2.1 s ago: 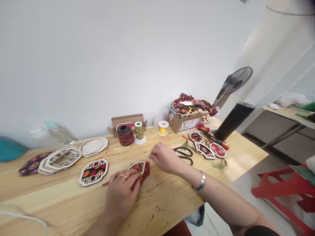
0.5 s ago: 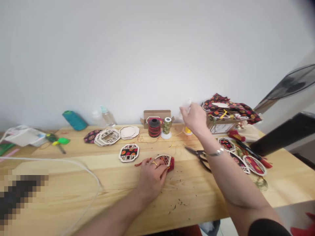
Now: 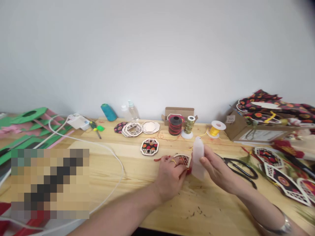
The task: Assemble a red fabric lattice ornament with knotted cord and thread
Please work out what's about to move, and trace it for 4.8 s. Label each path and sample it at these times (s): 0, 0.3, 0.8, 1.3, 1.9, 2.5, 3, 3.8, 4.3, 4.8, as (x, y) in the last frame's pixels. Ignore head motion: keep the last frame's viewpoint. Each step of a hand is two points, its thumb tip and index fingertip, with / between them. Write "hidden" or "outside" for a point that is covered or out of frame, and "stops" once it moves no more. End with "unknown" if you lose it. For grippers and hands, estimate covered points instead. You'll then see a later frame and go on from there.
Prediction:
translucent glue bottle: (198, 158) (203, 161) (216, 161) (221, 167) (224, 155) (215, 152) (212, 153) (217, 156) (218, 157) (225, 160)
left hand: (187, 168)/(188, 170) (186, 169)/(188, 170) (184, 164)/(186, 165) (183, 161)/(186, 162) (182, 160)/(185, 160) (183, 161)/(186, 161) stops
right hand: (198, 155)/(189, 149) (203, 156)/(196, 139) (232, 184)/(206, 138) (245, 213)/(206, 149) (220, 160)/(208, 146) (206, 152)/(202, 154) (203, 153)/(205, 167) (204, 157)/(203, 154) (205, 158)/(203, 153) (208, 159)/(210, 147)

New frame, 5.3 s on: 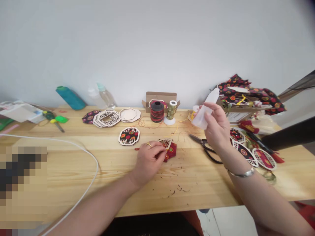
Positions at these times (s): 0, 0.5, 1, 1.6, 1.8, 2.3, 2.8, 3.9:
translucent glue bottle: (207, 109) (183, 108) (182, 111) stops
right hand: (206, 111)/(204, 103) (177, 110)/(183, 100) (180, 120)/(180, 112) (170, 145)/(166, 145) (169, 146)/(165, 147) (168, 146)/(166, 149) (170, 145)/(169, 150) (169, 146)/(169, 150)

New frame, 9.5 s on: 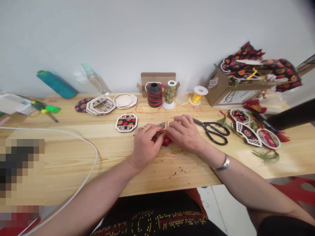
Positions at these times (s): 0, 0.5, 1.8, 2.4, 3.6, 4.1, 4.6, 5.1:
right hand: (168, 130)/(168, 132) (169, 130)/(168, 132) (167, 131)/(169, 135) (166, 133)/(167, 133) (167, 129)/(169, 133) (172, 123)/(172, 128) (169, 130)/(166, 132) (179, 116)/(175, 116)

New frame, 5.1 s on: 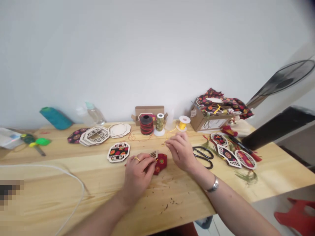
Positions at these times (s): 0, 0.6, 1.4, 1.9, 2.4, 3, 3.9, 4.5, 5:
translucent glue bottle: (170, 120) (170, 120) (169, 130) (168, 142) (181, 160) (181, 156) (180, 155) (181, 156) (186, 152)
right hand: (168, 144)/(165, 144) (166, 123)/(169, 118) (170, 136)/(173, 117) (170, 161)/(166, 134) (167, 170)/(169, 148) (173, 161)/(172, 152) (172, 160)/(172, 152) (172, 161)/(172, 152) (176, 155)/(175, 144)

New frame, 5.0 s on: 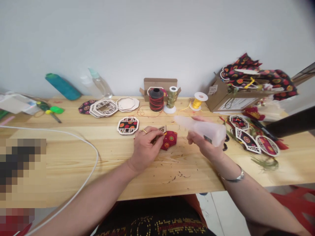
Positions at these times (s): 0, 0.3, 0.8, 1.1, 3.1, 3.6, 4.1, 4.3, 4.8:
translucent glue bottle: (203, 130) (205, 110) (186, 94) (182, 99) (182, 94) stops
right hand: (189, 132)/(189, 120) (195, 131)/(204, 104) (180, 97)/(185, 88) (178, 98)/(180, 94) unknown

